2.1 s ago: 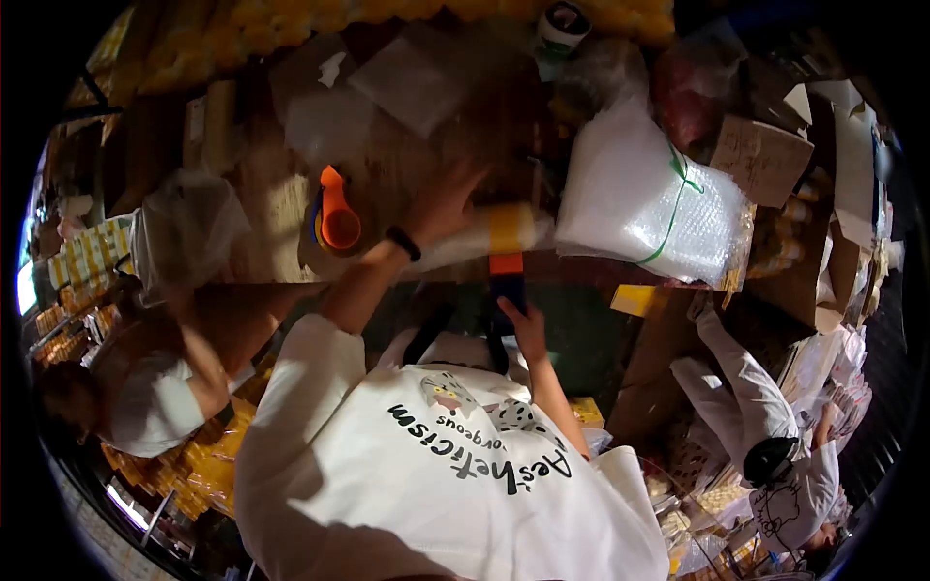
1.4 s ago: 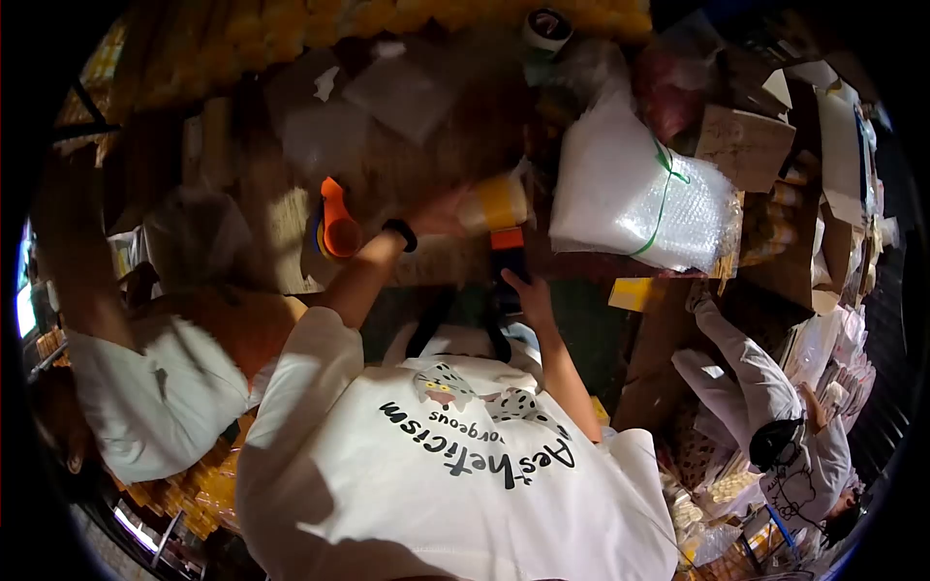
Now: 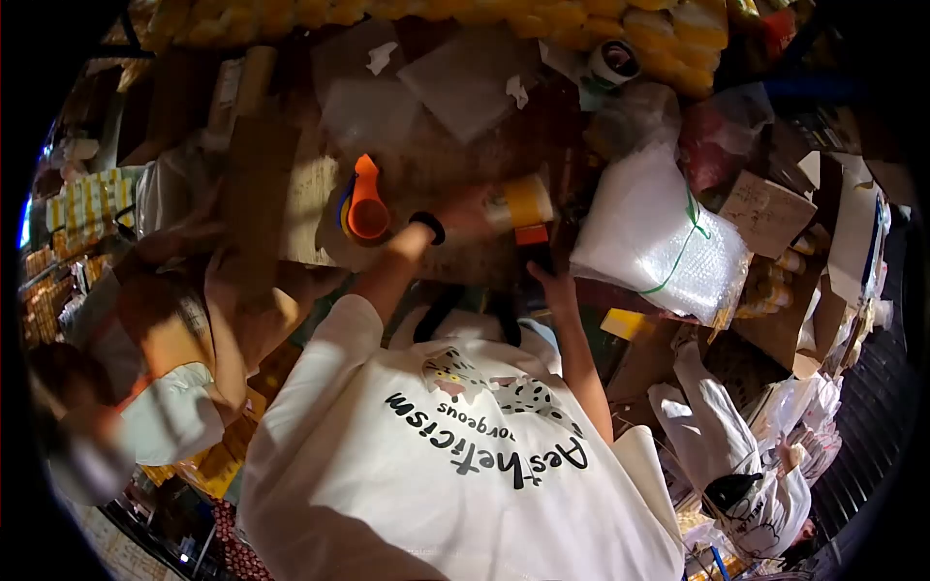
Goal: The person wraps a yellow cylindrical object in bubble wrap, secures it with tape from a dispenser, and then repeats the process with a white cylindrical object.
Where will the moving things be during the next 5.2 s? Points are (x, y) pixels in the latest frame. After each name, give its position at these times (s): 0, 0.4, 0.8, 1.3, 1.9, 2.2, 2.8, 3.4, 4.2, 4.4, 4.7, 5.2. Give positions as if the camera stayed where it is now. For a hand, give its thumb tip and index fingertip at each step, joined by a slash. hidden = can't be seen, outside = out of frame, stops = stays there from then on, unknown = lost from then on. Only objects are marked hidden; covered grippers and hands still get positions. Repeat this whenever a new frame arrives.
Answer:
bubble-wrapped yellow cylinder: (487, 212) (493, 205) (502, 213) (507, 217) (494, 222) (494, 222) (494, 222) (490, 217) (492, 203) (494, 204) (506, 211) (511, 203)
orange and blue tape dispenser: (535, 248) (539, 251) (544, 240) (539, 258) (551, 321) (537, 349) (470, 279) (465, 259) (491, 265) (493, 260) (512, 266) (504, 263)
left hand: (490, 236)/(500, 189) (488, 225)/(507, 183) (502, 229)/(527, 194) (494, 227)/(521, 191) (490, 257)/(495, 221) (518, 328)/(522, 325) (465, 180)/(463, 178) (431, 239)/(455, 203) (470, 243)/(458, 194) (468, 241)/(462, 196) (473, 251)/(462, 208) (480, 267)/(476, 216)
right hand: (530, 261)/(544, 259) (536, 266)/(543, 263) (541, 256)/(546, 260) (538, 262)/(541, 262) (548, 346)/(568, 320) (540, 376)/(559, 344) (473, 299)/(470, 295) (466, 273)/(471, 268) (495, 280)/(508, 259) (493, 279)/(505, 286) (511, 278)/(529, 287) (507, 280)/(522, 275)

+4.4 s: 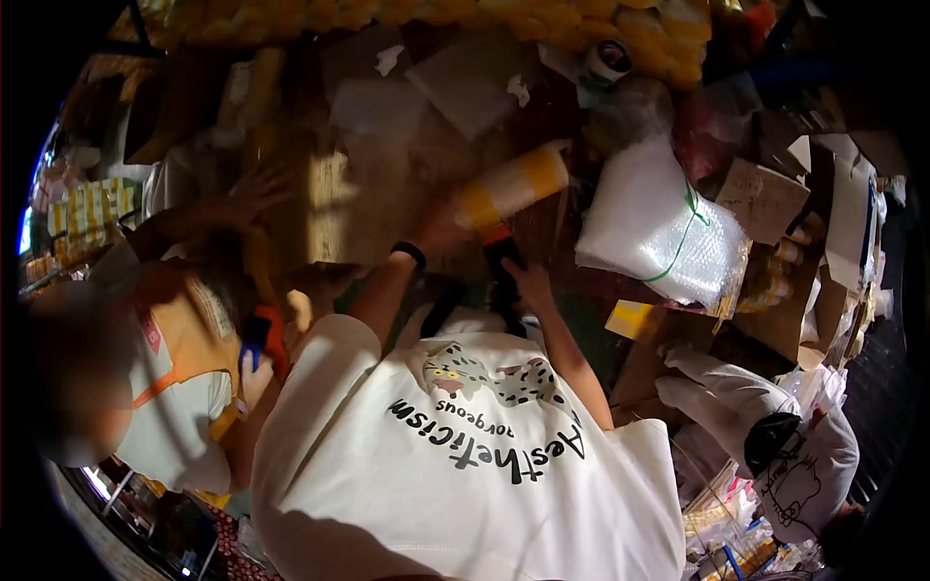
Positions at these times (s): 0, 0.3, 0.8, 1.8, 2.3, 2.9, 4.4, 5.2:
bubble-wrapped yellow cylinder: (503, 192) (514, 200) (519, 192) (511, 197) (494, 181) (493, 182) (534, 258) (541, 281)
orange and blue tape dispenser: (501, 251) (521, 256) (514, 249) (526, 248) (497, 228) (495, 237) (599, 200) (579, 201)
left hand: (478, 230)/(470, 188) (482, 242)/(471, 201) (490, 257)/(484, 208) (484, 250)/(467, 206) (461, 216)/(450, 171) (468, 229)/(452, 179) (529, 290)/(543, 294) (521, 284)/(534, 274)
right hand: (503, 268)/(514, 277) (521, 266)/(538, 276) (518, 265)/(532, 262) (527, 258)/(544, 262) (499, 234)/(520, 242) (490, 229)/(499, 214) (586, 231)/(594, 221) (570, 241)/(582, 220)

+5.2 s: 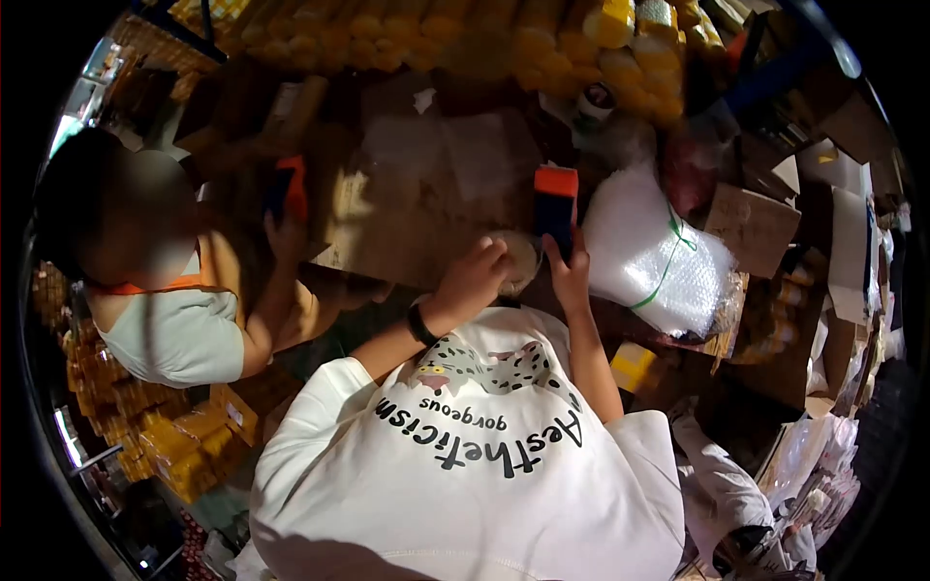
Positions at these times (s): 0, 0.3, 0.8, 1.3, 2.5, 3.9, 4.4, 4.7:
bubble-wrapped yellow cylinder: (510, 261) (505, 266) (506, 271) (507, 260) (525, 263) (525, 273) (521, 261) (523, 250)
orange and blue tape dispenser: (554, 205) (549, 207) (557, 212) (560, 231) (582, 266) (578, 260) (576, 243) (576, 234)
left hand: (497, 275)/(508, 265) (500, 272)/(505, 263) (511, 265)/(508, 254) (511, 278)/(525, 262) (548, 263)/(551, 246) (532, 301)/(545, 274) (530, 287)/(541, 257) (527, 282)/(538, 252)
right hand: (544, 240)/(558, 225) (534, 254)/(558, 225) (536, 262)/(569, 224) (533, 272)/(569, 252) (532, 293)/(585, 280) (544, 296)/(574, 273) (541, 281)/(572, 259) (542, 271)/(573, 251)

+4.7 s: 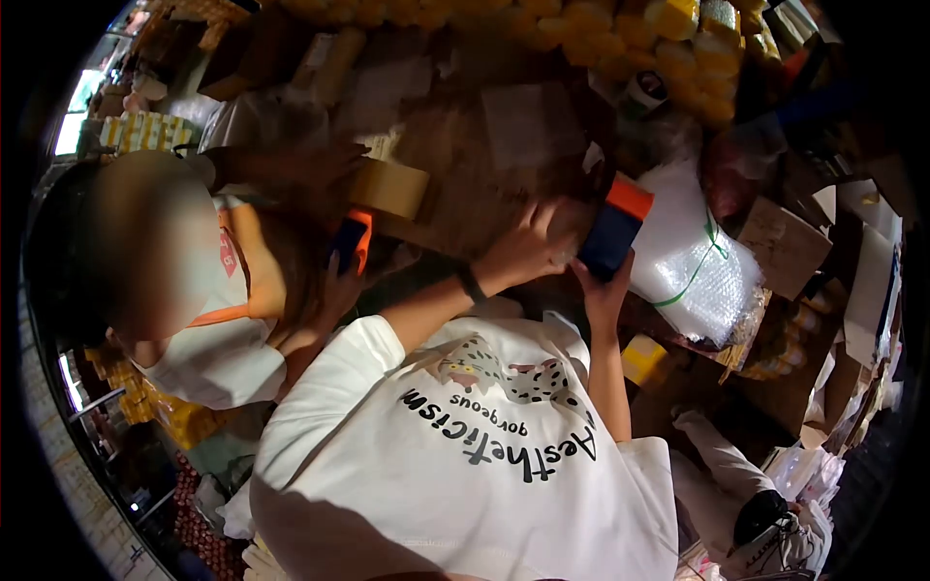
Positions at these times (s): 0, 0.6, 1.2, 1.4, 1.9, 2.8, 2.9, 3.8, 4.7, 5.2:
bubble-wrapped yellow cylinder: (561, 234) (560, 220) (557, 233) (546, 238) (538, 240) stops
orange and blue tape dispenser: (616, 225) (614, 229) (662, 252) (610, 229) (571, 249) (610, 252) (611, 250) (629, 258) (695, 224) (699, 234)
strip of yellow tape: hidden hidden hidden hidden hidden hidden hidden (558, 208) (576, 230) (605, 254)
left hand: (558, 265)/(575, 237) (569, 221)/(578, 202) (556, 252)/(560, 241) (549, 255)/(551, 247) (537, 207)/(546, 198) (537, 181)/(558, 181) (541, 184)/(562, 184) (533, 199)/(537, 193) (561, 220)/(566, 217) (577, 236)/(583, 227)
right hand: (576, 258)/(610, 241) (580, 258)/(605, 248) (686, 277)/(664, 244) (643, 255)/(629, 228) (578, 271)/(581, 250) (626, 273)/(636, 256) (625, 269)/(637, 251) (627, 275)/(646, 264) (664, 228)/(683, 216) (630, 265)/(638, 261)

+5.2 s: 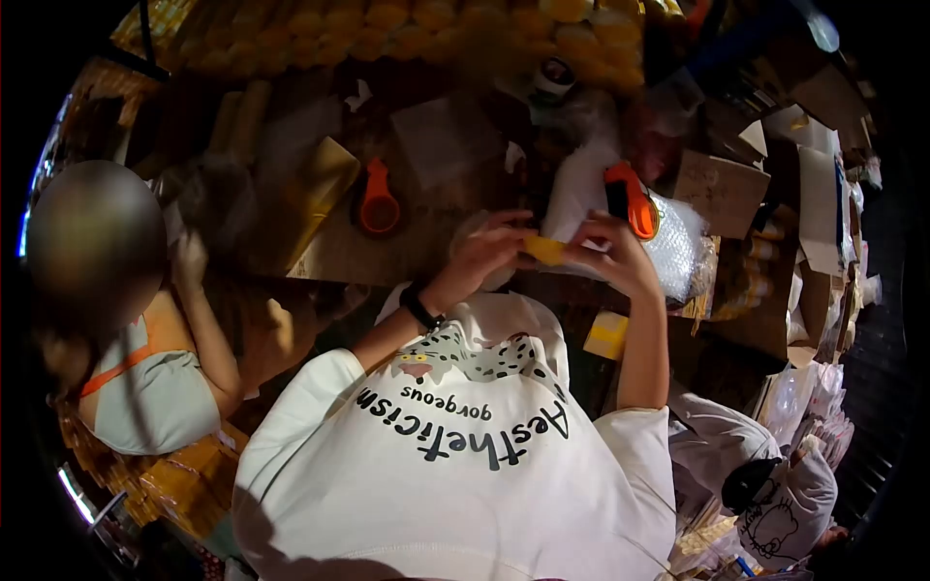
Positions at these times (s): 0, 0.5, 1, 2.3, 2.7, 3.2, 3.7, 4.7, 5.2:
bubble-wrapped yellow cylinder: (484, 244) (495, 244) (490, 245) (505, 250) (510, 253) (510, 247) (512, 242) (506, 251) (505, 249)
strip of yellow tape: (543, 250) (556, 198) (568, 200) (578, 210) (574, 202) (584, 208) (549, 197) (544, 199) (519, 232)
left hand: (512, 240)/(516, 230) (495, 253)/(501, 253) (471, 229)/(467, 211) (495, 234)/(491, 226) (506, 240)/(500, 231) (497, 228)/(492, 220) (501, 228)/(497, 221) (507, 239)/(496, 212) (506, 240)/(508, 207)
right hand: (571, 254)/(577, 248) (489, 277)/(549, 210) (504, 256)/(555, 216) (548, 253)/(582, 220) (551, 238)/(578, 211) (526, 263)/(574, 224) (508, 252)/(548, 214) (576, 217)/(565, 218) (551, 258)/(544, 257)

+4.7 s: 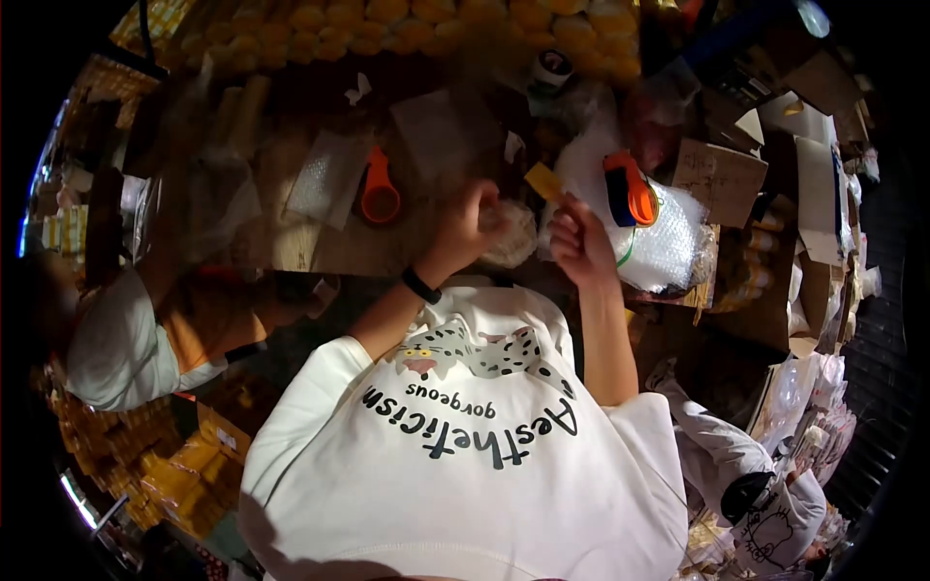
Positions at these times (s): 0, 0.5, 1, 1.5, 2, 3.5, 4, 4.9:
bubble-wrapped yellow cylinder: (506, 232) (505, 232) (495, 244) (499, 229) (484, 235) (356, 248) (343, 230) (298, 228)
orange and blue tape dispenser: (379, 190) (379, 190) (379, 190) (379, 190) (379, 190) (359, 179) (392, 162) (298, 219)
square bubble wrap sheet: (443, 131) (443, 131) (443, 131) (443, 131) (443, 131) (443, 131) (443, 131) (300, 124)
strip of yellow tape: (543, 182) (518, 214) (508, 242) (512, 223) (500, 223) (323, 240) (317, 216) hidden
left hand: (507, 223)/(495, 196) (506, 224)/(507, 191) (491, 244)/(500, 238) (493, 248)/(501, 229) (477, 278)/(493, 250) (333, 253)/(323, 223) (316, 221)/(310, 201) (270, 147)/(289, 152)
right hand: (575, 200)/(565, 200) (551, 241)/(544, 239) (523, 271)/(513, 271) (521, 317)/(500, 325) (495, 283)/(509, 229) (359, 213)/(363, 203) (414, 184)/(432, 177) (337, 247)/(342, 232)

